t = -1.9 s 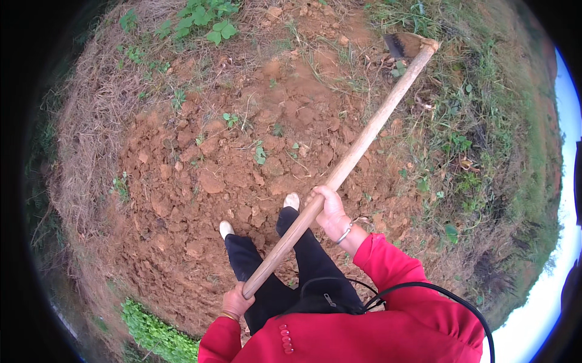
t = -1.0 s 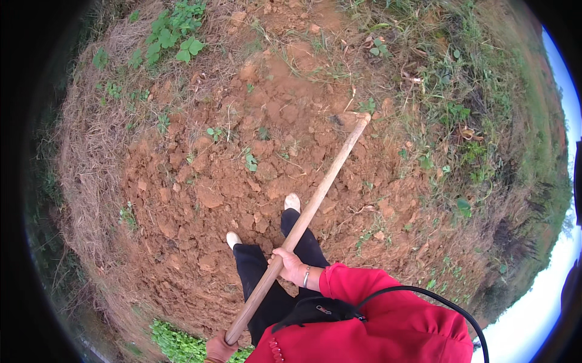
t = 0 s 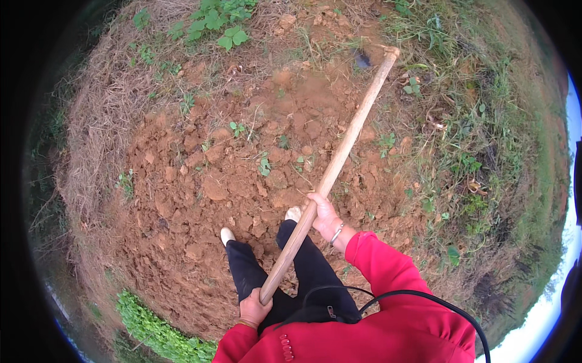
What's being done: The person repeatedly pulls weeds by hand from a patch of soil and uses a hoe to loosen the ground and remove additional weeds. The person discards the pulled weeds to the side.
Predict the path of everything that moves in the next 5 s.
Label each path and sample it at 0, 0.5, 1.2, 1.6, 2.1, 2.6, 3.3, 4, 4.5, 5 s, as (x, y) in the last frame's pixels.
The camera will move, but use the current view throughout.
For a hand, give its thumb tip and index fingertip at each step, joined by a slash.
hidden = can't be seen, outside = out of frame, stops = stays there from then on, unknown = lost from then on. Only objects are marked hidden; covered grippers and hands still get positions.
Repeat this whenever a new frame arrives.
hoe with long wooden handle: (336, 165) (388, 82) (252, 154) (234, 115) (235, 164) (232, 226) (255, 221) (294, 217) (286, 213) (234, 229)
taro root clump with dried stalks: hidden hidden hidden hidden (206, 100) (206, 100) (206, 100) (235, 157) (222, 156) (253, 165)
left hand: (272, 298)/(262, 291) (291, 241)/(279, 231) (273, 259)/(269, 255) (276, 208)/(290, 200) (263, 282)/(264, 279) outside (255, 350)/(250, 343) (252, 344)/(246, 342) (249, 342)/(244, 338) (232, 348)/(231, 339)
right hand: (309, 194)/(311, 197) (345, 103)/(349, 105) (246, 193)/(252, 192) (243, 117)/(249, 125) (236, 209)/(240, 210) (223, 301)/(221, 302) (256, 215)/(260, 216) (248, 161)/(256, 159) (236, 156)/(239, 158) (292, 179)/(290, 174)

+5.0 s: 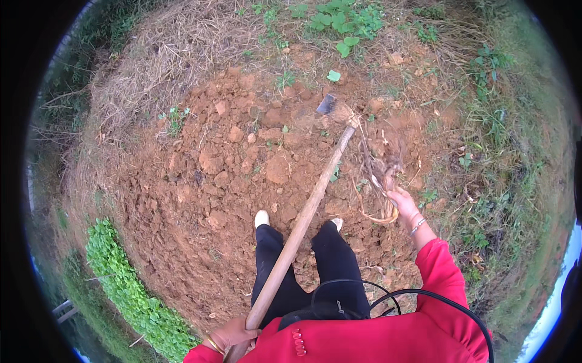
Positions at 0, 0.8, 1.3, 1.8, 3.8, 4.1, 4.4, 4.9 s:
hoe with long wooden handle: (306, 214) (291, 188) (274, 185) (296, 154) stops
taro root clump with dried stalks: (385, 168) (426, 274) (371, 246) (259, 230) (403, 306) (409, 329) (407, 321) (369, 224)
small brown taro corm: hidden hidden hidden hidden (396, 296) (400, 326) (419, 300) (469, 297)
left hand: (263, 333)/(256, 323) (269, 280)/(262, 276) (264, 236)/(282, 211) (235, 233)/(264, 182) (346, 266)/(359, 207) (340, 295)/(362, 231) (354, 305)/(375, 248) (351, 201)/(362, 203)
right hand: (387, 192)/(383, 188) (413, 272)/(409, 271) (364, 281)/(353, 244) (307, 270)/(320, 240) (394, 349)/(441, 307) (376, 340)/(409, 305) (431, 310)/(421, 278) (463, 311)/(456, 300)

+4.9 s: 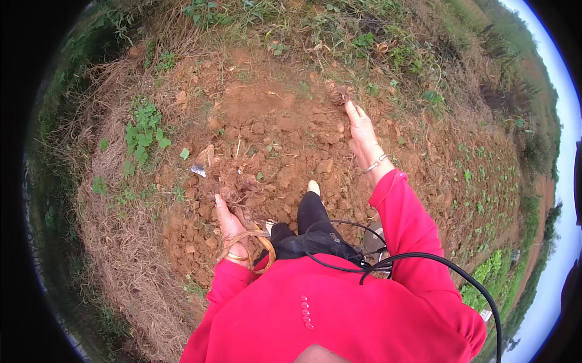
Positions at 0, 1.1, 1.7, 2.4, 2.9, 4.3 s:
taro root clump with dried stalks: (235, 184) (262, 176) (272, 184) (266, 183) (268, 179) (243, 182)
small brown taro corm: hidden hidden hidden (322, 142) hidden (406, 232)
left hand: (214, 195)/(229, 183) (244, 185)/(258, 177) (279, 192)/(280, 179) (236, 190)/(265, 179) (261, 188)/(270, 180) (217, 184)/(246, 174)
right hand: (349, 101)/(342, 105) (420, 207)/(419, 202) (295, 204)/(286, 178) (321, 145)/(312, 135) (294, 195)/(300, 165) (414, 214)/(407, 214)

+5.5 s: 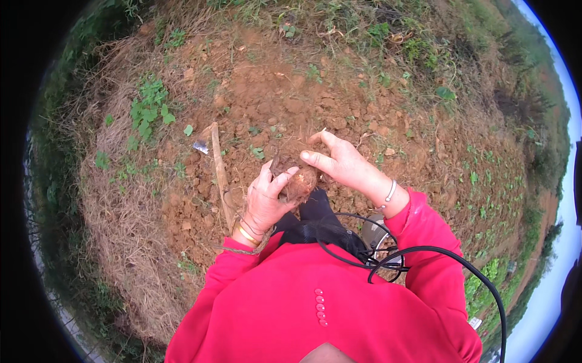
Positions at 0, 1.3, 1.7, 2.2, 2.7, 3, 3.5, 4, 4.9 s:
taro root clump with dried stalks: (293, 174) (256, 162) (250, 160) (275, 165) (299, 176) (294, 165) (280, 169) (263, 164) (268, 174)
muddy taro corm with white cut spots: hidden (355, 146) (401, 233) hidden hidden hidden hidden hidden hidden
left hand: (301, 198)/(295, 168) (278, 171)/(246, 146) (265, 166)/(239, 144) (282, 179)/(270, 147) (296, 193)/(305, 166) (300, 190)/(276, 152) (292, 185)/(280, 158) (281, 174)/(254, 164) (282, 186)/(263, 174)
right hand: (305, 156)/(311, 145) (367, 143)/(350, 131) (406, 223)/(406, 220) (421, 205)/(418, 205) (312, 146)/(305, 149) (311, 161)/(304, 139) (276, 152)/(281, 133) (259, 174)/(266, 131) (271, 170)/(264, 140)

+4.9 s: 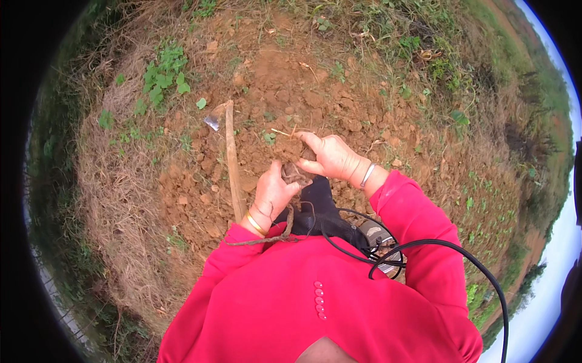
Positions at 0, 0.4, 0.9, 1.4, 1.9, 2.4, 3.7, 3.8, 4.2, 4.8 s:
hoe with long wooden handle: (232, 162) (232, 162) (232, 162) (232, 162) (232, 162) (232, 162) (232, 162) (232, 162) (262, 119) (250, 101)
taro root clump with dried stalks: (295, 168) (299, 165) (289, 165) (269, 153) (259, 151) (230, 151) (215, 161) (225, 143) (249, 131) (188, 243)
small taro corm with white tip: hidden hidden (323, 158) (317, 155) (367, 172) (398, 184) hidden hidden hidden hidden
left hand: (305, 182)/(287, 166) (310, 183)/(292, 154) (278, 176)/(286, 150) (249, 149)/(276, 151) (247, 157)/(281, 156) (226, 149)/(241, 151) (210, 158)/(220, 154) (220, 140)/(234, 133) (239, 127)/(250, 122) (180, 242)/(181, 239)
right hand: (300, 165)/(298, 133) (313, 132)/(306, 114) (312, 138)/(301, 143) (303, 143)/(302, 143) (281, 157)/(282, 139) (404, 179)/(398, 180) (350, 175)/(339, 150) (293, 216)/(265, 191) (282, 140)/(270, 135) (317, 74)/(311, 70)

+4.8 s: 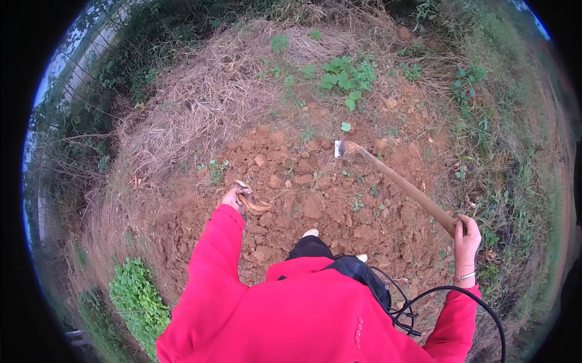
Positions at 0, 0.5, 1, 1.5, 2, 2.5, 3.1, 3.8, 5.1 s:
hoe with long wooden handle: (400, 181) (396, 179) (391, 176) (376, 155) (374, 142) (376, 141) (382, 134) (366, 124) (347, 124)
left hand: (239, 185)/(242, 184) (247, 155)/(239, 148) (272, 207)/(274, 207) (270, 225)/(273, 224) (256, 238)/(258, 238) (254, 251)/(256, 250) (261, 279)/(261, 277) (250, 284)/(251, 281) (201, 256)/(203, 254)
right hand: (461, 222)/(461, 217) (461, 214)/(460, 209) (460, 208)/(459, 204) (435, 148)/(432, 142) (422, 107)/(419, 103) (412, 99)/(413, 95) (411, 80)/(410, 77) (375, 64)/(375, 60) (377, 63)/(380, 62)

